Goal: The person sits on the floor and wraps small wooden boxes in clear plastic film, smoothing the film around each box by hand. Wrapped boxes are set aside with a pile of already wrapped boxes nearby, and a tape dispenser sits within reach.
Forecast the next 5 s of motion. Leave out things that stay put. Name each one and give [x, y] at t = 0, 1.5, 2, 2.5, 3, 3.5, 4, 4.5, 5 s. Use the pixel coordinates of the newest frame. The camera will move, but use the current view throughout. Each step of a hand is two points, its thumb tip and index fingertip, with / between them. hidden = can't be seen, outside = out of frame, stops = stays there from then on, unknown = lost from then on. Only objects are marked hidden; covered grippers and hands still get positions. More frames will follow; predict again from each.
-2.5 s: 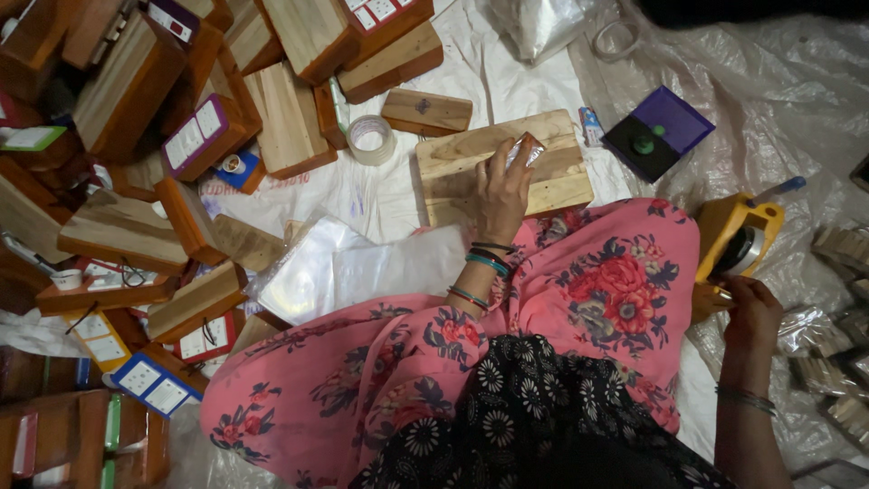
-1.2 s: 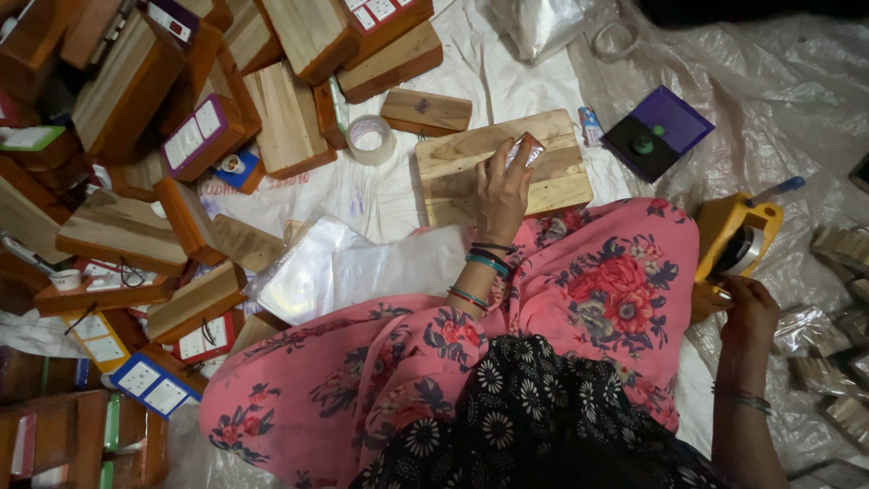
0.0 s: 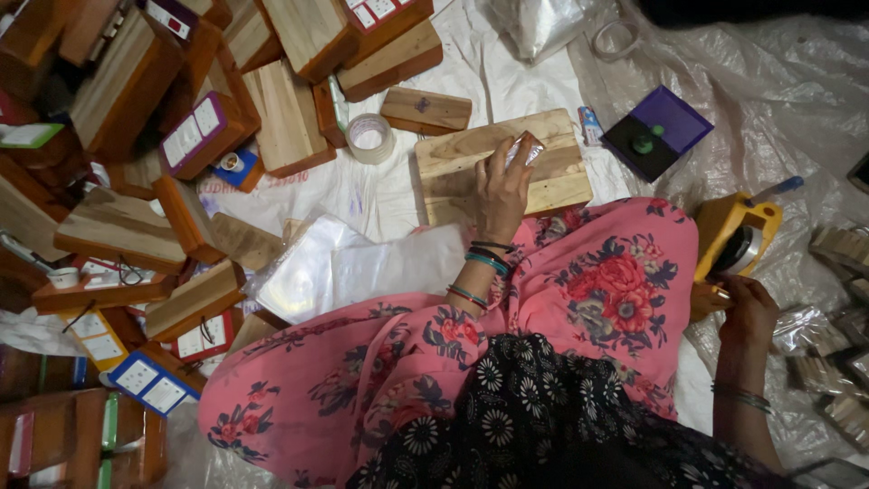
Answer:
small wooden box in clear plastic film: [524, 153] hidden [532, 198] [517, 184] [501, 170] [532, 165] [525, 181] [520, 172] [517, 166]
left hand: [531, 169]/[527, 137] [530, 193]/[516, 188] [535, 203]/[518, 188] [530, 183]/[510, 184] [499, 161]/[467, 143] [508, 178]/[468, 159] [496, 153]/[492, 149] [503, 188]/[495, 161] [509, 185]/[499, 164]
right hand: [733, 270]/[729, 267] [704, 248]/[705, 253] unknown

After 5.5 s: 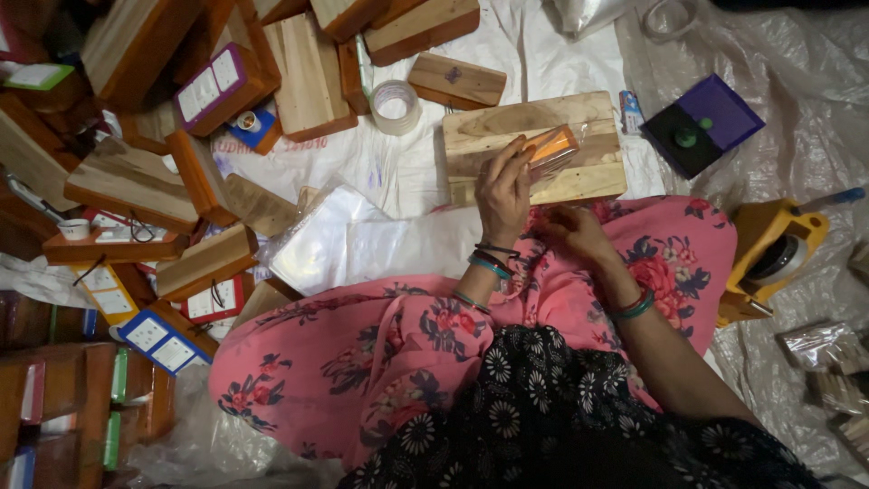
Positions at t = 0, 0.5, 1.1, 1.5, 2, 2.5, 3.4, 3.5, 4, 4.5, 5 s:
small wooden box in clear plastic film: [547, 153] [547, 150] [547, 148] [547, 147] [546, 148] [547, 149] [549, 145] [552, 147] [586, 170] [578, 168] [571, 164]
left hand: [525, 163]/[530, 147] [523, 156]/[515, 140] [526, 166]/[528, 153] [532, 167]/[527, 153] [526, 162]/[526, 148] [527, 163]/[527, 150] [529, 155]/[525, 145] [532, 152]/[522, 136] [570, 175]/[546, 139] [561, 171]/[536, 136] [554, 170]/[532, 139]
right hand: [541, 223]/[540, 224] [542, 224]/[539, 223] [543, 222]/[538, 218] [544, 221]/[538, 216] [544, 219]/[538, 215] [543, 222]/[537, 219] [804, 279]/[809, 273] [785, 283]/[789, 275] [757, 293]/[752, 288] [773, 317]/[777, 317] [733, 315]/[727, 309]

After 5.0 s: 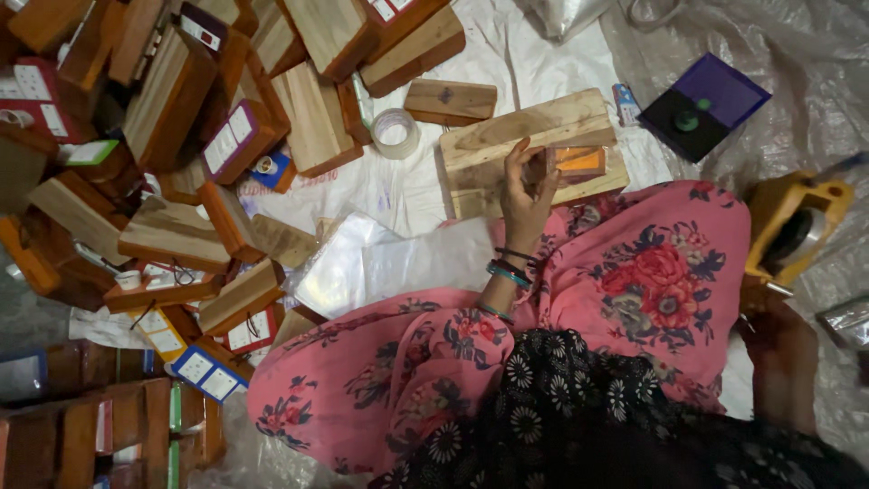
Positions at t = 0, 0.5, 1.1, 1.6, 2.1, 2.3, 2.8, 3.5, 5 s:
small wooden box in clear plastic film: [573, 163] [580, 166] [591, 176] [571, 176] [577, 178] [579, 175] [577, 166] [543, 156] [524, 164]
left hand: [556, 171]/[530, 144] [562, 174]/[536, 140] [575, 183]/[555, 153] [565, 178]/[546, 148] [568, 184]/[551, 153] [569, 179]/[547, 141] [558, 169]/[532, 127] [519, 148]/[520, 129] [508, 144]/[506, 132]
right hand: [775, 297]/[768, 291] [739, 302]/[734, 290] [666, 188]/[661, 186] [568, 176]/[576, 180] [568, 167]/[591, 172] [570, 164]/[602, 149] [560, 158]/[595, 134] [562, 125]/[572, 123] [542, 132]/[532, 112]

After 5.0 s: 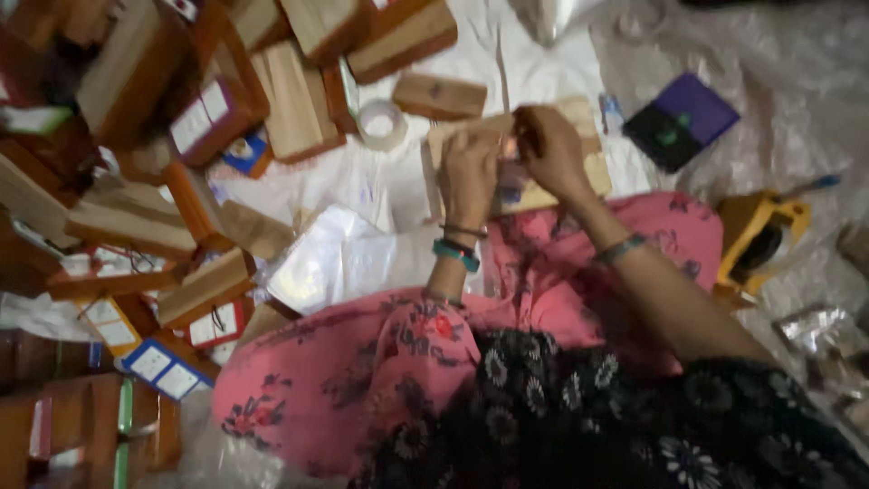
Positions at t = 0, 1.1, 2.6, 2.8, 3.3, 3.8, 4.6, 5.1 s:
left hand: [495, 144]/[494, 132] [468, 123]/[454, 125] [498, 160]/[475, 136] [504, 159]/[482, 131] [503, 169]/[490, 146] [505, 162]/[500, 149] [499, 160]/[493, 147] [500, 159]/[495, 143]
right hand: [527, 135]/[519, 114] [522, 136]/[517, 115] [496, 150]/[484, 137] [505, 145]/[492, 135] [505, 133]/[501, 132] [721, 241]/[716, 226] [736, 282]/[736, 275] [741, 283]/[739, 276]

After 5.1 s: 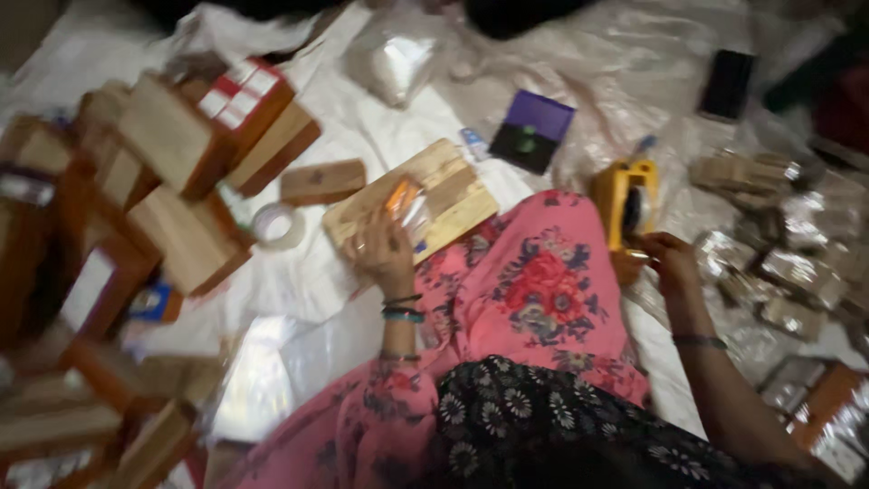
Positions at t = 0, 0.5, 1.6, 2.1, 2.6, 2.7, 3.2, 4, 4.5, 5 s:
small wooden box in clear plastic film: [406, 208] [414, 196] [412, 196] [415, 194] [414, 195] [415, 196] [419, 195] [420, 206] [425, 201] [427, 199]
left hand: [395, 219]/[384, 208] [408, 212]/[397, 203] [405, 213]/[394, 203] [408, 210]/[397, 201] [407, 211]/[396, 201] [409, 212]/[396, 202] [406, 207]/[397, 197] [419, 205]/[358, 191] [417, 209]/[359, 192] [415, 205]/[382, 184]
right hand: [645, 239]/[641, 234] [653, 230]/[650, 225] [665, 262]/[659, 261] [650, 249]/[643, 248] [625, 268]/[615, 262] [628, 265]/[622, 261] [539, 194]/[535, 191] [394, 214]/[393, 192] [410, 203]/[407, 177] [419, 195]/[432, 164]

